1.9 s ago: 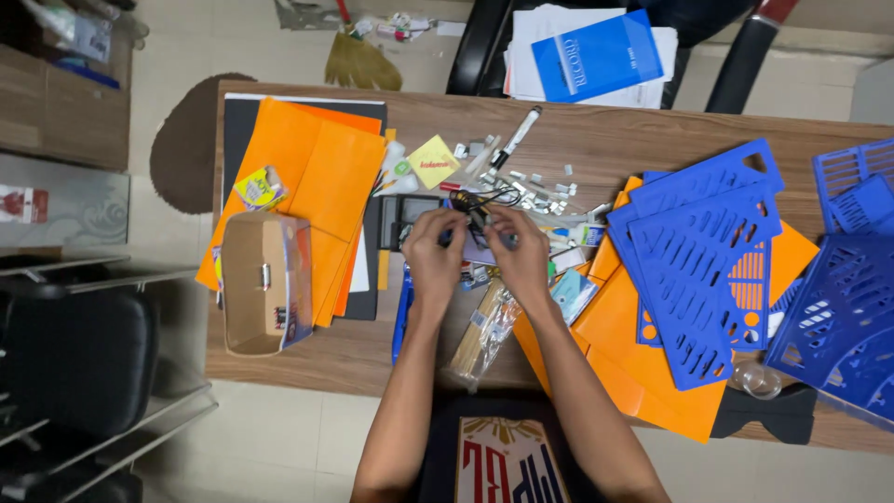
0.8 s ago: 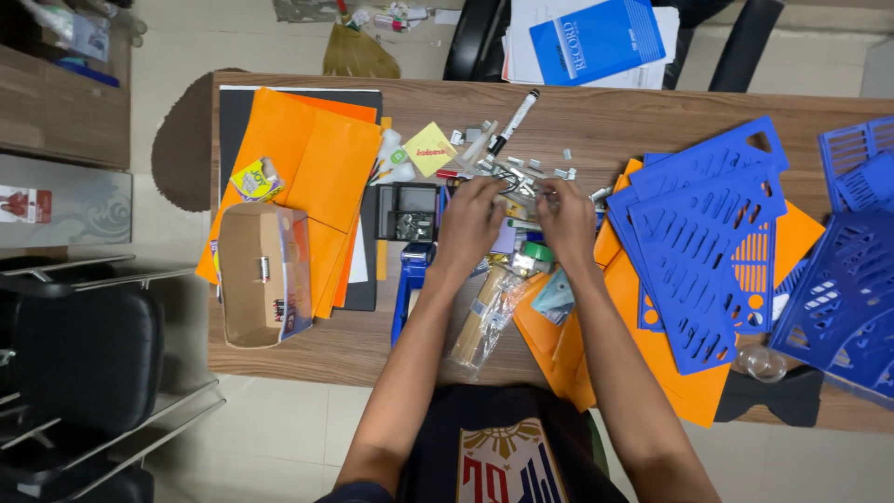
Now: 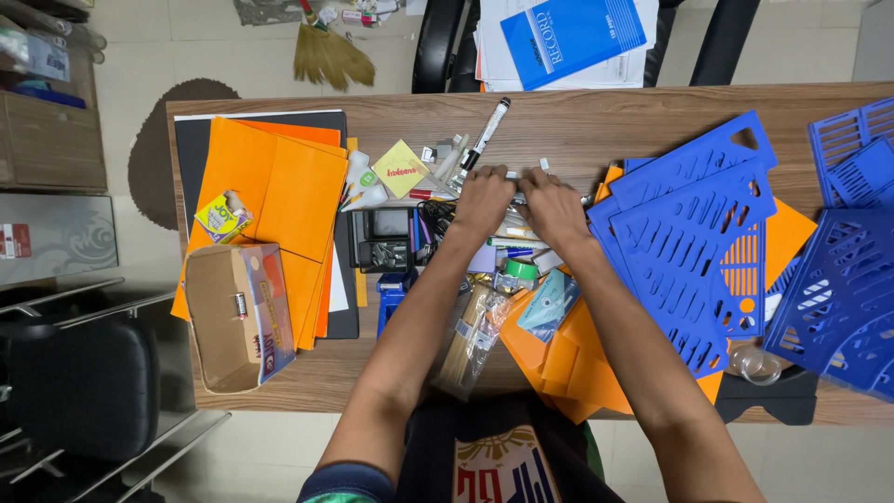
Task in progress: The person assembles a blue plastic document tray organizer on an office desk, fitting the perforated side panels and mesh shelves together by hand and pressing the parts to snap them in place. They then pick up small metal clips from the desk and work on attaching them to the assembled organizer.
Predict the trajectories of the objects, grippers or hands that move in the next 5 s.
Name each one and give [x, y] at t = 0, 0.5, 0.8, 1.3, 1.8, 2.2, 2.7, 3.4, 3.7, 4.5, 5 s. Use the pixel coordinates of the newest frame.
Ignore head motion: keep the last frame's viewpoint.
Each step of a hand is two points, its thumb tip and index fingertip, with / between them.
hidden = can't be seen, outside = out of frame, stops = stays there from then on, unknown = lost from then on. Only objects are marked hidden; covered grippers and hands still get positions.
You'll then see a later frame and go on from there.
bunch of metal staple strips: hidden hidden hidden hidden hidden hidden hidden hidden hidden [489, 198] [382, 249]
left hand: [497, 198]/[503, 193] [499, 196]/[507, 185] [501, 197]/[509, 188] [505, 198]/[506, 193] [504, 198]/[516, 183] [502, 197]/[516, 188] [510, 203]/[518, 195] [512, 202]/[515, 199] [506, 200]/[517, 199] [485, 203]/[478, 193] [377, 258]/[375, 252]
right hand: [522, 211]/[523, 186] [523, 210]/[521, 188] [522, 211]/[521, 186] [529, 211]/[525, 191] [540, 207]/[534, 185] [537, 209]/[534, 193] [530, 211]/[530, 188] [531, 214]/[531, 200] [533, 212]/[529, 198] [517, 204]/[515, 190] [388, 243]/[386, 228]

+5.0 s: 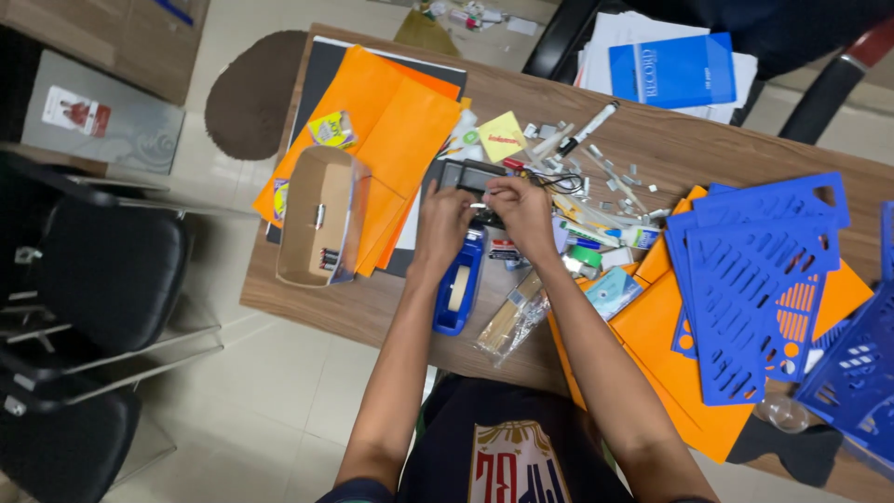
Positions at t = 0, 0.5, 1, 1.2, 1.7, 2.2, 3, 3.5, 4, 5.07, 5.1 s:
bunch of metal staple strips: hidden hidden hidden hidden hidden hidden hidden hidden [605, 190] [480, 197] [478, 198]
left hand: [471, 211]/[472, 205] [461, 204]/[465, 191] [543, 186]/[545, 168] [578, 182]/[586, 166] [581, 185]/[579, 182] [577, 194]/[588, 180] [577, 196]/[584, 187] [586, 200]/[589, 187] [594, 191]/[596, 179] [476, 206]/[472, 193] [474, 208]/[471, 195]
right hand: [484, 201]/[485, 188] [478, 202]/[471, 187] [578, 187]/[580, 176] [604, 195]/[606, 179] [596, 202]/[594, 178] [604, 193]/[607, 175] [600, 201]/[604, 182] [602, 202]/[605, 180] [606, 200]/[611, 185] [496, 191]/[494, 180] [492, 193]/[491, 181]

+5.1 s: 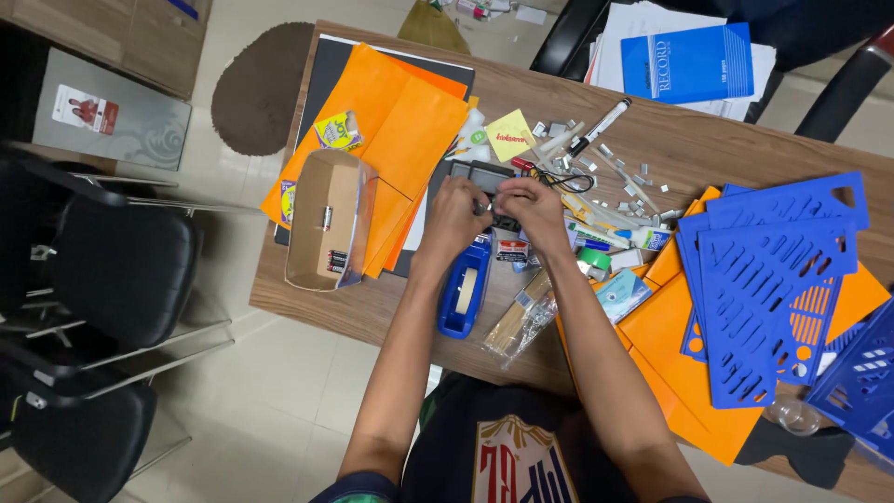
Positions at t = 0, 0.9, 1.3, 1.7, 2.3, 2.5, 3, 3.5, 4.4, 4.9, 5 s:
bunch of metal staple strips: hidden hidden hidden hidden hidden hidden hidden [623, 210] [629, 197] [583, 187] [539, 191]
left hand: [484, 214]/[480, 202] [520, 192]/[520, 179] [617, 214]/[633, 198] [615, 213]/[627, 197] [618, 212]/[635, 196] [616, 212]/[636, 189] [612, 215]/[631, 190] [606, 216]/[626, 194] [616, 207]/[630, 181] [578, 199]/[587, 173] [533, 196]/[542, 171]
right hand: [502, 199]/[500, 186] [540, 199]/[541, 186] [638, 217]/[644, 198] [630, 218]/[647, 197] [631, 216]/[637, 198] [631, 213]/[637, 196] [625, 218]/[631, 203] [620, 217]/[624, 202] [630, 208]/[638, 203] [589, 192]/[592, 185] [549, 194]/[551, 186]

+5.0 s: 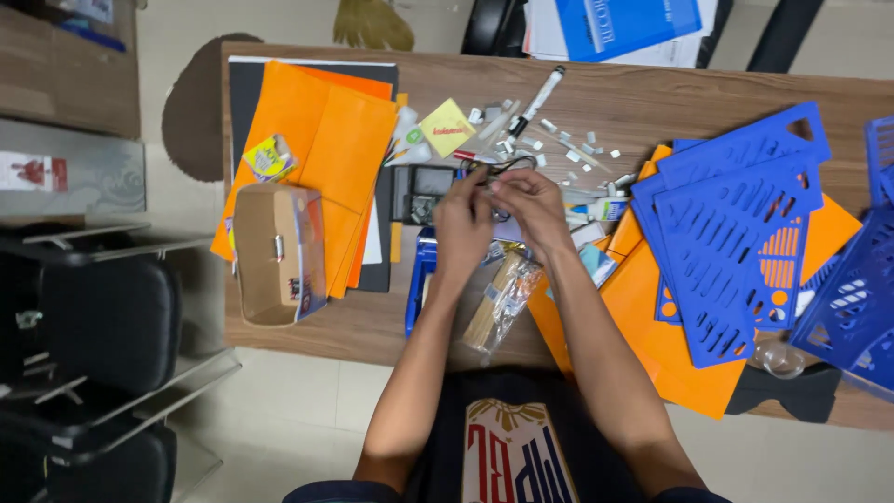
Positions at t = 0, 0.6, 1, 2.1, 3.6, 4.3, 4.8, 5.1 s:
bunch of metal staple strips: [487, 186] [434, 210] hidden hidden hidden hidden hidden hidden
bunch of metal staple strips: hidden hidden hidden hidden [637, 180] [610, 158] [561, 177] [485, 174]
stack of blue perforated panels: [725, 228] [725, 228] [725, 228] [779, 212] [776, 231] [737, 227] stops
left hand: [479, 193]/[484, 166] [414, 209]/[417, 184] [488, 180]/[490, 154] [617, 180]/[635, 163] [625, 190]/[632, 167] [603, 172]/[610, 148] [546, 180]/[549, 163] [460, 181]/[457, 159]
right hand: [500, 186]/[501, 177] [428, 212]/[422, 198] [504, 189]/[505, 173] [654, 192]/[657, 189] [640, 190]/[645, 168] [614, 168]/[620, 155] [560, 185]/[569, 173] [483, 182]/[492, 166]

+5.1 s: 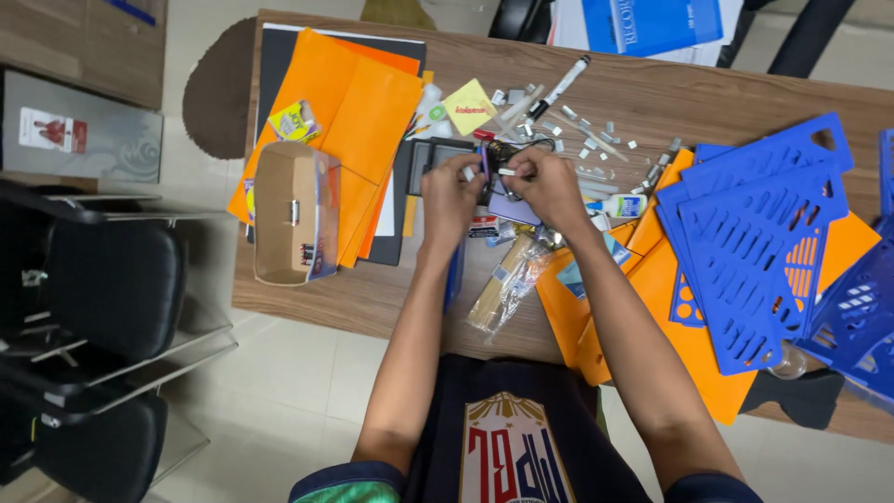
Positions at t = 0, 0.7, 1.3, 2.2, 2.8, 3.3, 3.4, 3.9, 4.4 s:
bunch of metal staple strips: [506, 172] [461, 177] hidden hidden hidden hidden hidden hidden hidden
left hand: [482, 177]/[480, 155] [444, 181]/[449, 154] [562, 196]/[566, 183] [421, 181]/[426, 158] [547, 162]/[551, 143] [581, 153]/[596, 135] [582, 154]/[591, 139] [581, 154]/[600, 132] [592, 139]/[602, 132]
right hand: [503, 180]/[514, 165] [467, 184]/[465, 166] [579, 199]/[585, 193] [447, 185]/[450, 180] [572, 166]/[577, 157] [590, 171]/[603, 153] stops

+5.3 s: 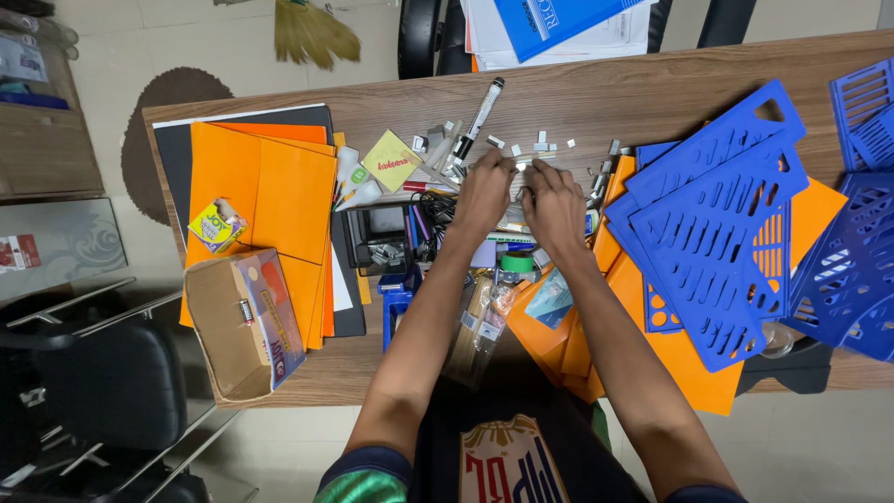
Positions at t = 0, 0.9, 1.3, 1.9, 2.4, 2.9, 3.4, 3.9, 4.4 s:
thin wooden stick: hidden hidden hidden hidden [550, 155] [600, 134] [589, 141] stops
left hand: [511, 174]/[512, 167] [507, 183]/[512, 167] [507, 187]/[512, 171] [503, 191]/[512, 178] [523, 184]/[526, 175] [515, 188]/[534, 168] [521, 192]/[527, 175] [523, 191]/[530, 175] [528, 189]/[534, 170]
right hand: [526, 195]/[531, 176] [530, 189]/[525, 172] [541, 177]/[539, 161] [534, 184]/[532, 166] [557, 174]/[564, 165] [566, 183]/[582, 161] [539, 199]/[543, 173] [544, 201]/[542, 176] [545, 194]/[543, 182]

